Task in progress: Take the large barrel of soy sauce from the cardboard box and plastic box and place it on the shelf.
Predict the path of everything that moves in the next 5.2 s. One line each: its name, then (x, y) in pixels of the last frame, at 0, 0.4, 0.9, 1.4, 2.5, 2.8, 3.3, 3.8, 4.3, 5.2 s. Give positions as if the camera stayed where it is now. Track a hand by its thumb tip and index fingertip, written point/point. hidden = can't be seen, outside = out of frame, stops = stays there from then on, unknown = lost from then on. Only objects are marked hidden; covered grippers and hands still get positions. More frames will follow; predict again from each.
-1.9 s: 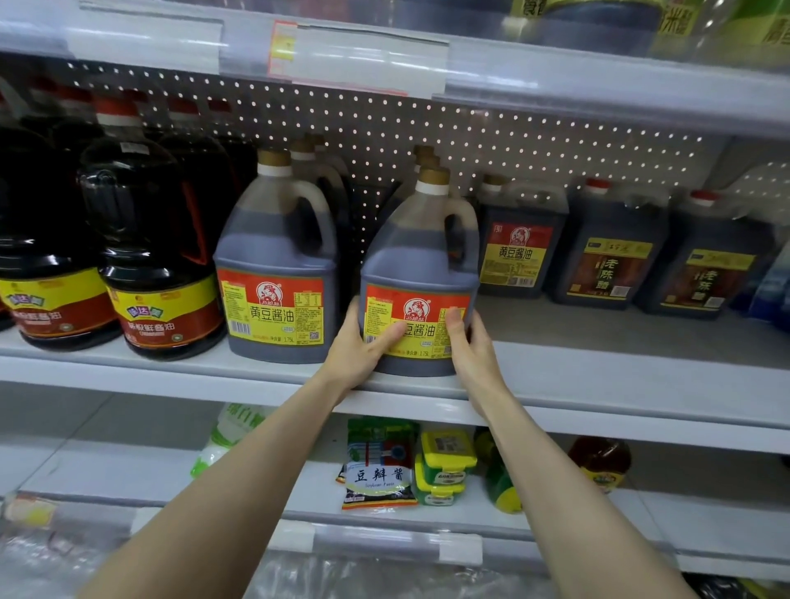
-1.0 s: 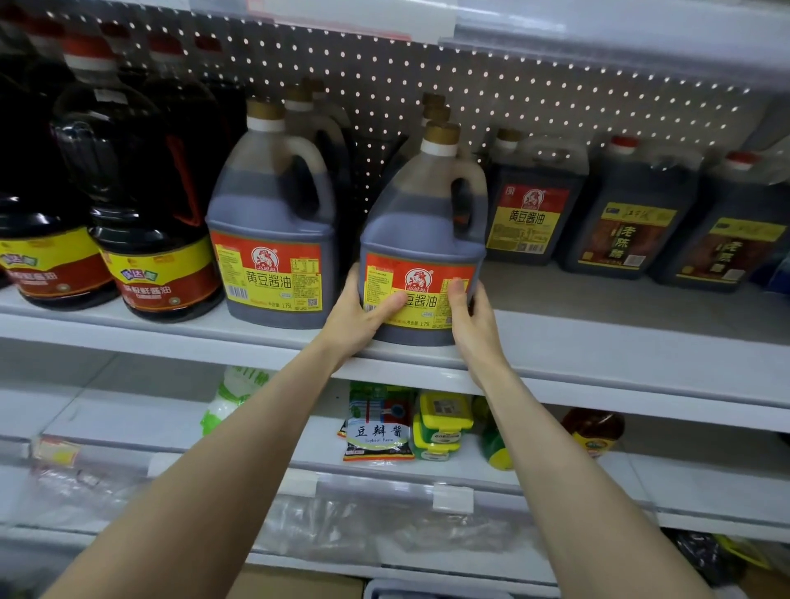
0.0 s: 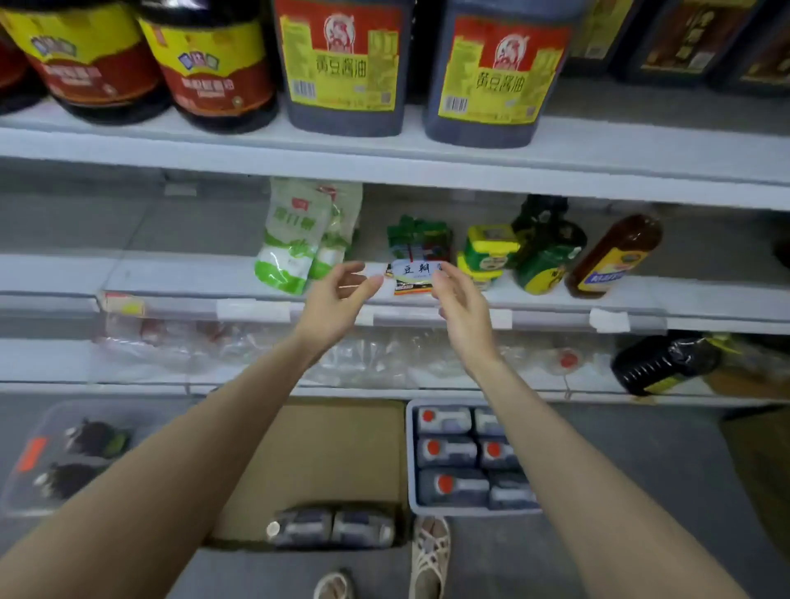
square soy sauce jug with gold cap: (363, 527) (363, 527) (363, 527) (363, 527) (366, 485) (373, 464) (411, 369) (648, 152) outside (721, 62)
left hand: (377, 275)/(366, 264) (330, 433)/(325, 426) (344, 516)/(335, 514) (354, 517)/(347, 506) (360, 451)/(351, 459) (365, 426)/(358, 435) (400, 302)/(382, 309) outside outside outside
right hand: (432, 276)/(437, 263) (374, 422)/(379, 414) (376, 515)/(383, 506) (379, 529)/(387, 515) (381, 445)/(386, 447) (393, 419)/(395, 423) (449, 293)/(453, 304) unknown

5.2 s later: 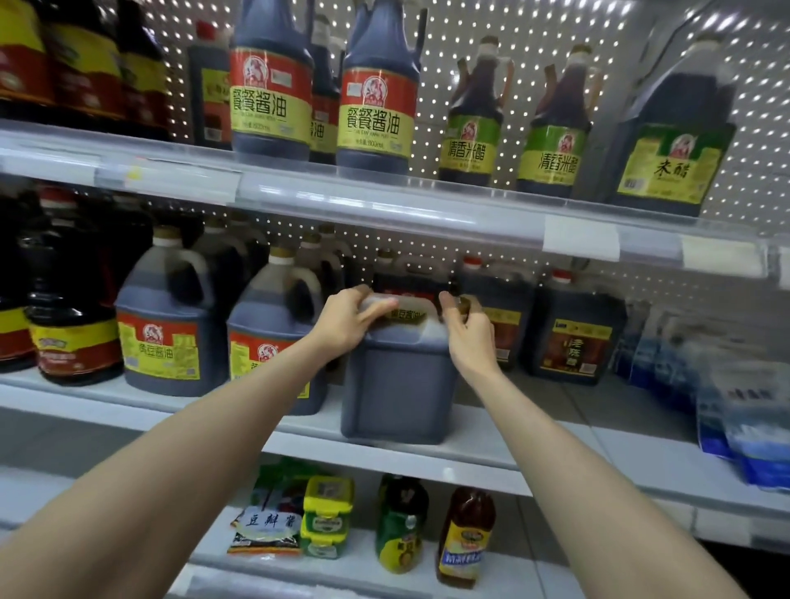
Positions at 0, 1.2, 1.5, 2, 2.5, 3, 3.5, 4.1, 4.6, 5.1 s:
square soy sauce jug with gold cap: (400, 373) (384, 366) (374, 365) (388, 362) (398, 363) (401, 363) (399, 362) (401, 354) (402, 355) (403, 341)
left hand: (392, 297)/(375, 311) (362, 320)/(353, 309) (358, 335)/(356, 317) (371, 336)/(371, 322) (373, 327)/(373, 321) (392, 317)/(374, 302) (387, 317)/(366, 303) (387, 335)/(350, 322) (376, 347)/(362, 337) (376, 334)/(363, 323)
right hand: (446, 291)/(456, 291) (401, 315)/(425, 314) (380, 295)/(402, 307) (400, 316)/(421, 318) (409, 322)/(421, 320) (426, 319)/(430, 328) (413, 338)/(458, 341) (450, 329)/(437, 335) (444, 346)/(443, 349) (444, 333)/(447, 334)

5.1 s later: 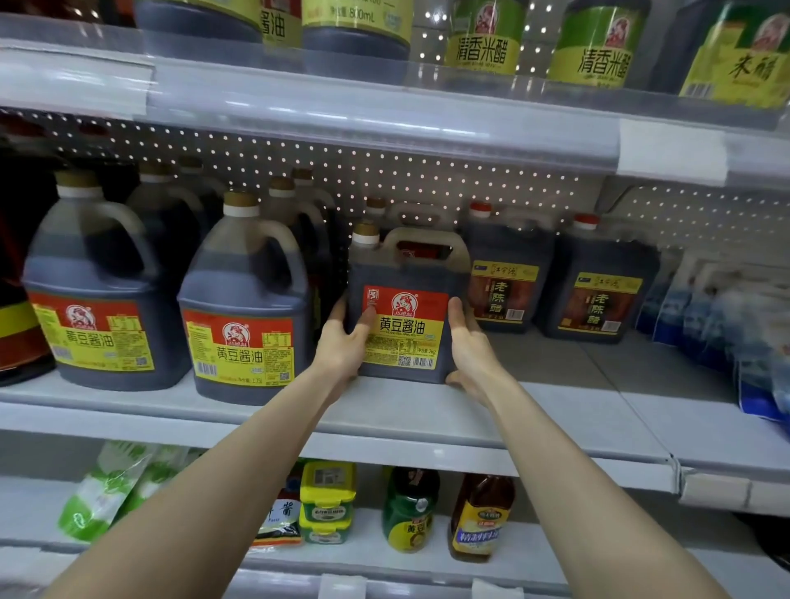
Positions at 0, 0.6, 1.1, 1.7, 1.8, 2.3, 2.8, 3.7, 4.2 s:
square soy sauce jug with gold cap: (405, 309) (404, 294) (404, 288) (403, 269) stops
left hand: (373, 303)/(355, 289) (371, 290)/(352, 276) (370, 286)/(352, 273) (374, 303)/(352, 284) (376, 309)/(353, 290) (217, 406)/(218, 367) outside outside outside
right hand: (456, 297)/(457, 297) (451, 279)/(450, 283) (447, 275)/(445, 279) (439, 287)/(453, 282) (436, 294)/(452, 285) (304, 377)/(319, 366) outside outside outside

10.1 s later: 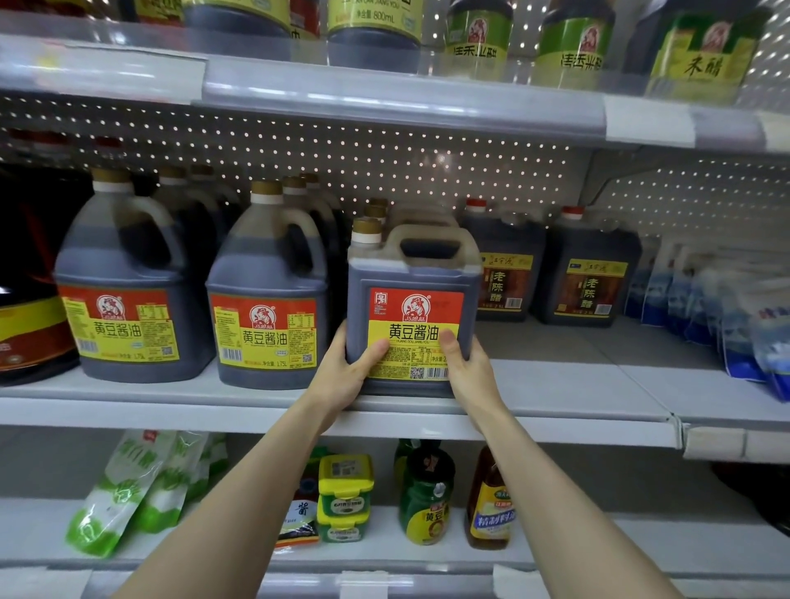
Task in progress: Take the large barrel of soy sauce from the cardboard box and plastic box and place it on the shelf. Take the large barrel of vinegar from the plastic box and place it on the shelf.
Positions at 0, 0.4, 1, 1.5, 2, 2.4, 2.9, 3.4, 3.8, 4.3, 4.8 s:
square dark sauce jug with red cap: hidden hidden hidden outside outside outside outside outside outside outside (505, 356)
left hand: (384, 339)/(371, 316) (385, 339)/(372, 316) (387, 340)/(369, 320) (366, 348)/(348, 332) (393, 554)/(382, 542) outside outside outside outside outside (494, 36)/(395, 137)
right hand: (441, 328)/(440, 319) (441, 327)/(440, 319) (439, 326)/(443, 321) (460, 346)/(471, 333) (470, 554)/(468, 553) outside outside outside outside outside (599, 88)/(582, 137)

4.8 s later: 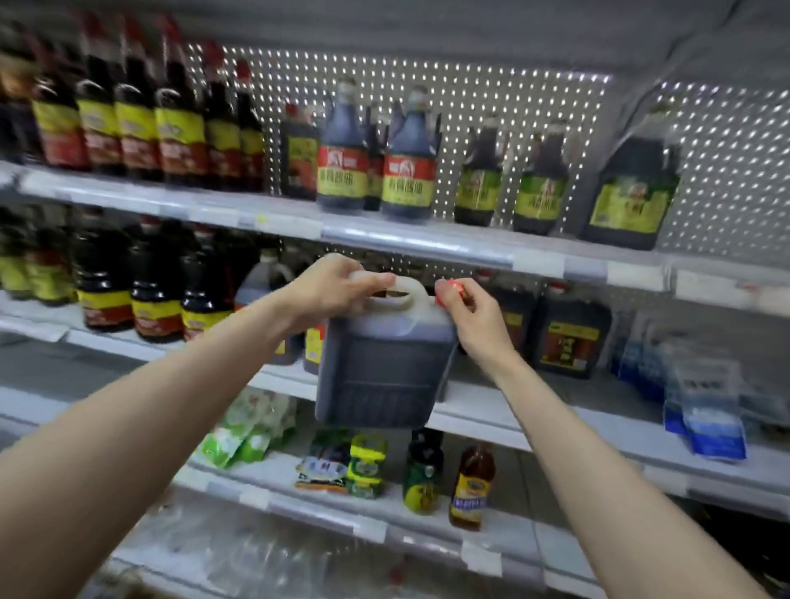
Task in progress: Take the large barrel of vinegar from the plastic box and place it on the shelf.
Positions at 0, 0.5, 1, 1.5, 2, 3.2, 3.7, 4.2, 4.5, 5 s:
square dark sauce jug with red cap: (385, 356) (246, 238) (138, 142) (183, 105) (235, 126) (248, 138) (246, 138) (242, 140) (241, 138) (241, 133)
left hand: (396, 276)/(369, 298) (241, 109)/(231, 151) (112, 9)/(135, 71) (165, 2)/(175, 42) (233, 52)/(213, 71) (227, 103)/(239, 102) (222, 107)/(228, 100) (219, 120)/(231, 120) (217, 120)/(229, 123) (212, 126)/(231, 135)
right hand: (437, 281)/(433, 294) (305, 115)/(304, 139) (170, 15)/(183, 45) outside/(211, 20) (259, 44)/(270, 69) (250, 112)/(289, 105) (251, 108)/(293, 113) (233, 114)/(272, 123) (227, 104)/(280, 123) (222, 116)/(289, 111)

